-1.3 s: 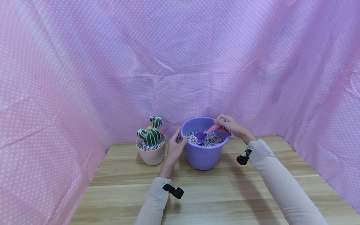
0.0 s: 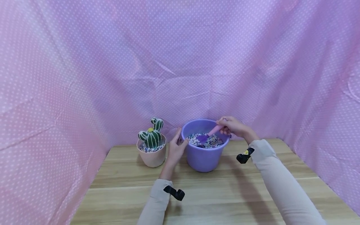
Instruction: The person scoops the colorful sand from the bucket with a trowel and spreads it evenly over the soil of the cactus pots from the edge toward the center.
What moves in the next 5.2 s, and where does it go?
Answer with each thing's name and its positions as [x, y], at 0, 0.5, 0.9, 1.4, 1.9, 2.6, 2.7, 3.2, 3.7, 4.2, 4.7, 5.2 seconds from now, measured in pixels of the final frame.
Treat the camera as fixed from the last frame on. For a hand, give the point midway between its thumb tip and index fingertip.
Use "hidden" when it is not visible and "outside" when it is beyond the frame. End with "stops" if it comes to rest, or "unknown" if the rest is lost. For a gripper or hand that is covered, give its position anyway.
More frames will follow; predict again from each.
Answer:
purple trowel with pink handle: [208, 136] [210, 132] [213, 131] [215, 129] [211, 127] [191, 125] [189, 126] [179, 129] [178, 131] stops
left hand: [183, 134] [183, 134] [182, 135] [183, 133] [175, 134] [136, 139] [138, 143] [139, 145] [139, 143] stops
right hand: [217, 125] [222, 123] [224, 124] [227, 122] [223, 118] [202, 115] [199, 116] [189, 119] [187, 120] [187, 120] stops

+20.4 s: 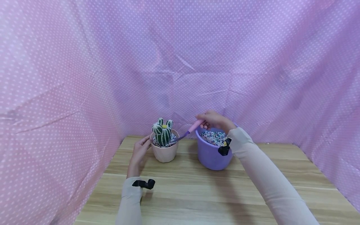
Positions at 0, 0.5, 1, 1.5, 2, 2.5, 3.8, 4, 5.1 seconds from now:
purple trowel with pink handle: [188, 132] [192, 129] [228, 124] [234, 131] [226, 128] stops
left hand: [149, 138] [143, 132] [177, 126] [198, 130] stops
right hand: [195, 123] [201, 119] [239, 116] [240, 121] [230, 118] [234, 121] [232, 123] [233, 123] [237, 123]

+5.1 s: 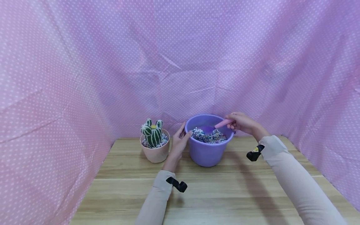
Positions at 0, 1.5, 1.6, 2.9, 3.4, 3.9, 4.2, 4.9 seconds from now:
purple trowel with pink handle: [214, 128] [225, 120] [224, 119] [185, 126] [184, 129] [182, 132] [180, 133] [179, 130]
left hand: [186, 128] [185, 133] [182, 136] [141, 140] [141, 141] [141, 142] [141, 141] [142, 137]
right hand: [225, 120] [240, 112] [238, 110] [195, 116] [193, 119] [190, 121] [188, 122] [188, 119]

